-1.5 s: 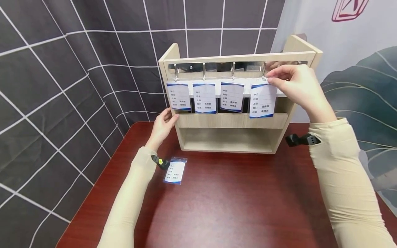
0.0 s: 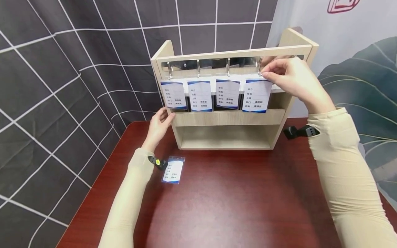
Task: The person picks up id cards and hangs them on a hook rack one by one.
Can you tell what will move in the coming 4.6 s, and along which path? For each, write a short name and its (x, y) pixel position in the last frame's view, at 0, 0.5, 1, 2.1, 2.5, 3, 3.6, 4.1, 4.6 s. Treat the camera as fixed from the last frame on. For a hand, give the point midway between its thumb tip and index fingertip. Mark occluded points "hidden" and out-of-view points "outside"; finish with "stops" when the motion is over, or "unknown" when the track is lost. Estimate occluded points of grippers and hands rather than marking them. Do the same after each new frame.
blue and white ID card: (173, 170) (173, 170) (173, 170) (173, 170) (172, 170) (176, 172) (212, 173) (246, 163) (290, 108)
right hand: (266, 72) (272, 67) (268, 76) (182, 151) (178, 159) (184, 164) (216, 161) (255, 148) (304, 91)

